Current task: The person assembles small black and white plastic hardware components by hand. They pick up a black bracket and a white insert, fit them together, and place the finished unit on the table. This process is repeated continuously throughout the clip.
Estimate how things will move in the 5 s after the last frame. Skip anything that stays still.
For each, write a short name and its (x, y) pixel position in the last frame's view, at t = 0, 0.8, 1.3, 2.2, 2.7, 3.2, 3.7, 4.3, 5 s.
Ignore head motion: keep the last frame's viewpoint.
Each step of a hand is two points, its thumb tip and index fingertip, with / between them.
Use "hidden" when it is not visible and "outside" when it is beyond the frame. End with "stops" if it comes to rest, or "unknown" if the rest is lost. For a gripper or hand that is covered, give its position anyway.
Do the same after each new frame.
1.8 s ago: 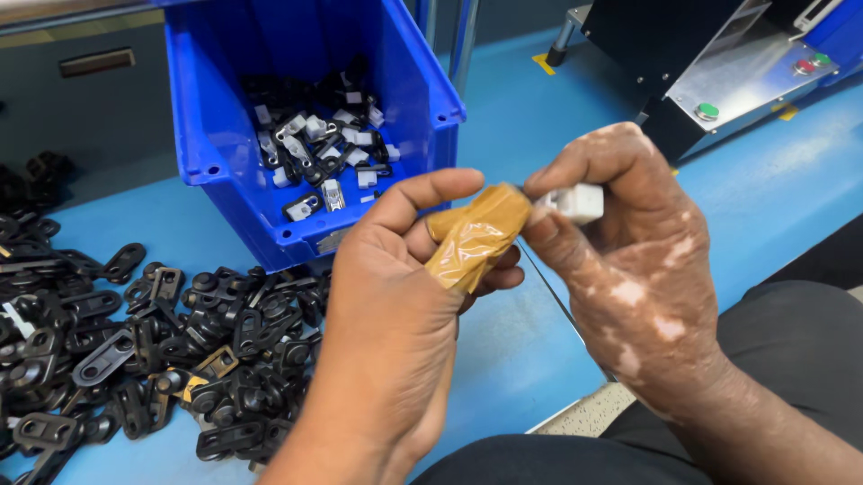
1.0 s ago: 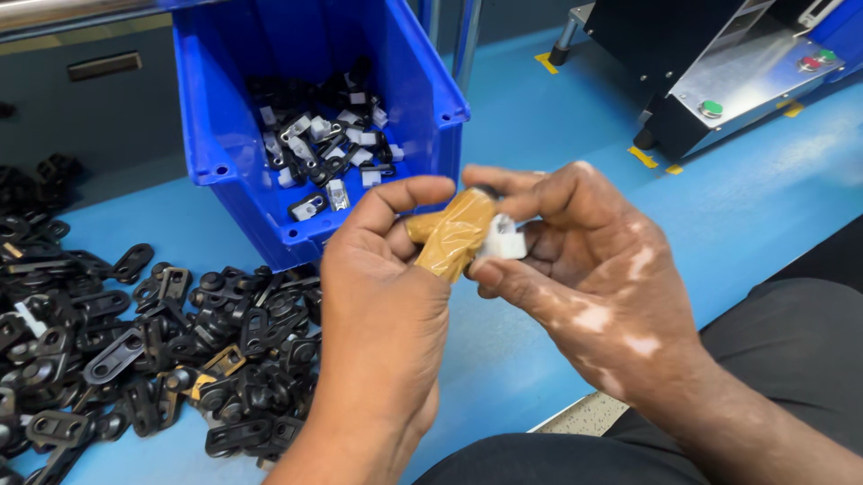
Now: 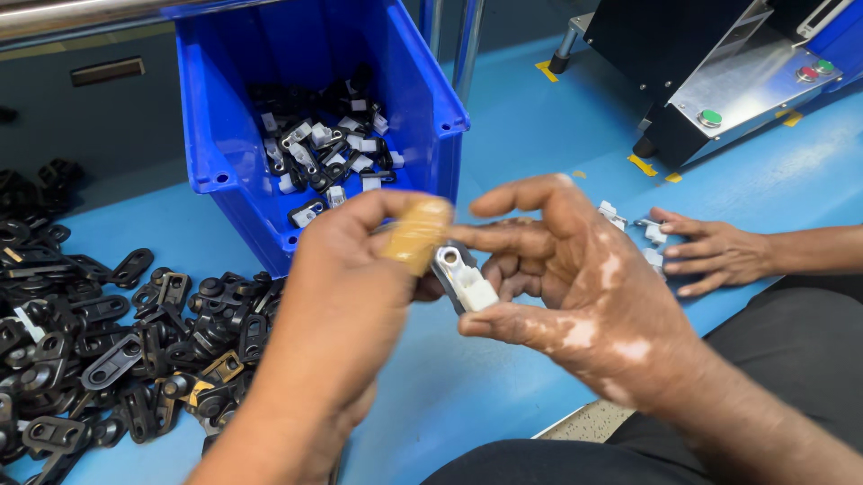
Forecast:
bunch of white inserts: (639, 236) (595, 230) (499, 278) (470, 333) stops
black oval bracket: hidden hidden hidden (416, 292) (422, 273) (445, 277) (446, 274) (465, 267) (476, 243)
white insert with metal tab: hidden hidden hidden (461, 270) (454, 260) (447, 249) (465, 252) (494, 238) (518, 227)
left hand: (430, 225)/(440, 224) (348, 356)/(373, 311) (354, 352)/(377, 322) (392, 285)/(419, 274) (400, 276)/(437, 271) (403, 326)/(416, 243) (427, 249)/(453, 231) (448, 245)/(446, 212) (440, 252)/(433, 227)
right hand: (468, 329)/(472, 215) (569, 259)/(592, 189) (476, 291)/(484, 254) (464, 284)/(461, 258) (465, 281)/(460, 238) (454, 267)/(455, 238) (470, 287)/(484, 226) (487, 271)/(517, 220) (484, 254)/(489, 226)

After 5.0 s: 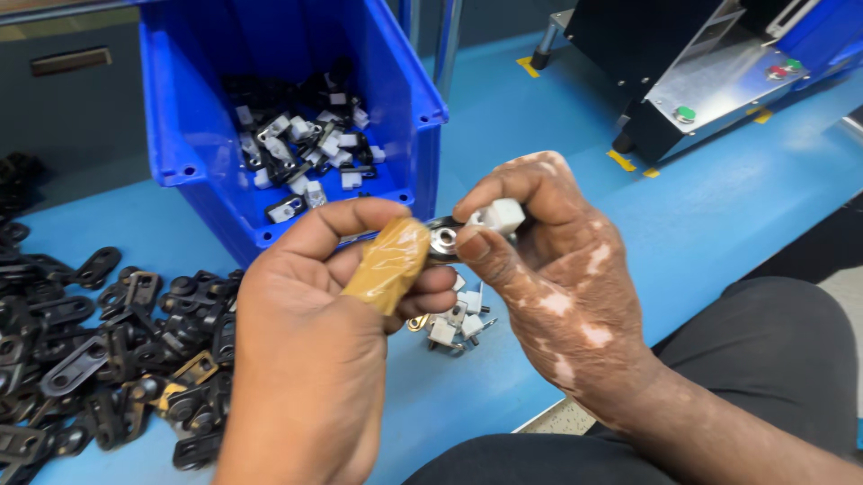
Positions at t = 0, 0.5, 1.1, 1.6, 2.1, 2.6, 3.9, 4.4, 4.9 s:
black oval bracket: (453, 236) (456, 209) (437, 224) (457, 249) (467, 243) (461, 248) hidden hidden hidden
white insert with metal tab: (496, 218) (498, 206) (457, 254) (465, 279) (464, 276) (476, 261) hidden hidden hidden
black oval bracket: hidden hidden hidden hidden hidden hidden (359, 310) (394, 271) (391, 274)
white insert with metal tab: hidden hidden hidden hidden hidden hidden (393, 271) (412, 246) (420, 258)
left hand: (417, 246)/(410, 221) (428, 235)/(417, 208) (415, 237)/(386, 176) (422, 233)/(415, 207) (436, 243)/(424, 203) (358, 239)/(423, 249) (344, 295)/(373, 278) (334, 268)/(368, 268) (365, 260)/(403, 264)
right hand: (461, 247)/(467, 218) (462, 228)/(465, 209) (446, 290)/(454, 233) (427, 331)/(485, 255) (430, 323)/(486, 237) (446, 305)/(494, 219) (394, 290)/(398, 262) (423, 266)/(421, 233) (432, 275)/(422, 243)

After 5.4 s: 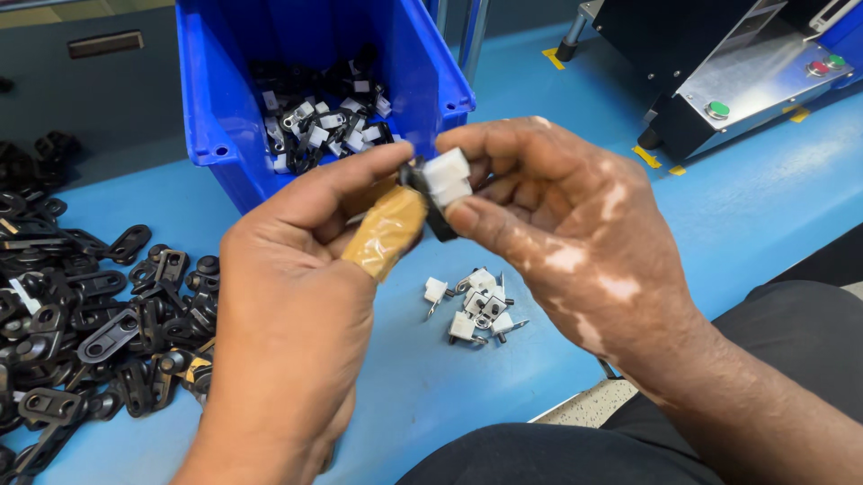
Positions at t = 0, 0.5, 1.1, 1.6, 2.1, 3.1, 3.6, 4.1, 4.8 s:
black oval bracket: (431, 202) (432, 239) (465, 216) (472, 183) (463, 197) (477, 214) hidden hidden hidden
white insert with metal tab: (446, 176) (447, 204) (495, 182) (524, 172) (480, 221) (491, 235) hidden hidden hidden
white insert with metal tab: (434, 292) (434, 292) (434, 292) (434, 292) (434, 292) (434, 292) (434, 292) (437, 274) (477, 241)
left hand: (398, 245)/(413, 165) (407, 204)/(404, 181) (438, 210)/(423, 183) (431, 228)/(410, 177) (439, 217)/(419, 164) (427, 288)/(433, 210) (336, 291)/(334, 265) (355, 300)/(369, 272) (426, 282)/(449, 250)
right hand: (449, 213)/(441, 154) (446, 240)/(461, 186) (473, 220)/(488, 148) (477, 195)/(482, 170) (463, 256)/(484, 202) (462, 282)/(506, 219) (492, 148)/(488, 154) (434, 293)/(439, 270) (466, 271)/(472, 232)

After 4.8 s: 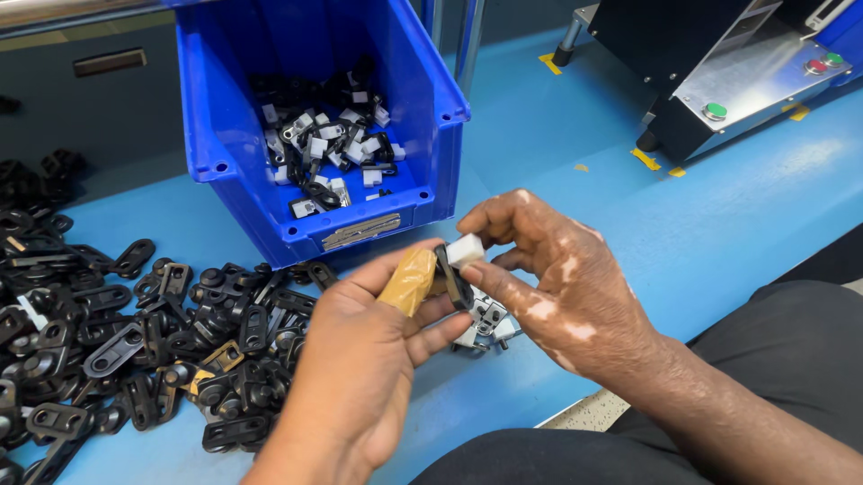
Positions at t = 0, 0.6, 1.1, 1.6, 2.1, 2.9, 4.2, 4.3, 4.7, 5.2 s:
black oval bracket: (453, 278) (462, 272) (446, 265) (456, 239) (471, 223) (458, 184) (484, 216) (478, 221) (462, 243) hidden
white insert with metal tab: (465, 251) (453, 236) (461, 224) (483, 208) (514, 201) (501, 194) (493, 236) (487, 239) (478, 248) hidden
left hand: (421, 291)/(443, 258) (429, 274)/(429, 233) (419, 243)/(421, 224) (434, 225)/(433, 191) (437, 224)/(426, 192) (439, 223)/(411, 183) (426, 211)/(445, 192) (434, 231)/(440, 197) (386, 312)/(368, 287) (376, 298)/(394, 277)
right hand: (459, 279)/(465, 240) (460, 247)/(452, 220) (459, 264)/(477, 213) (469, 239)/(499, 178) (485, 222)/(511, 162) (474, 229)/(472, 189) (469, 293)/(517, 214) (459, 292)/(510, 212) (432, 283)/(448, 229) (446, 299)/(466, 272)

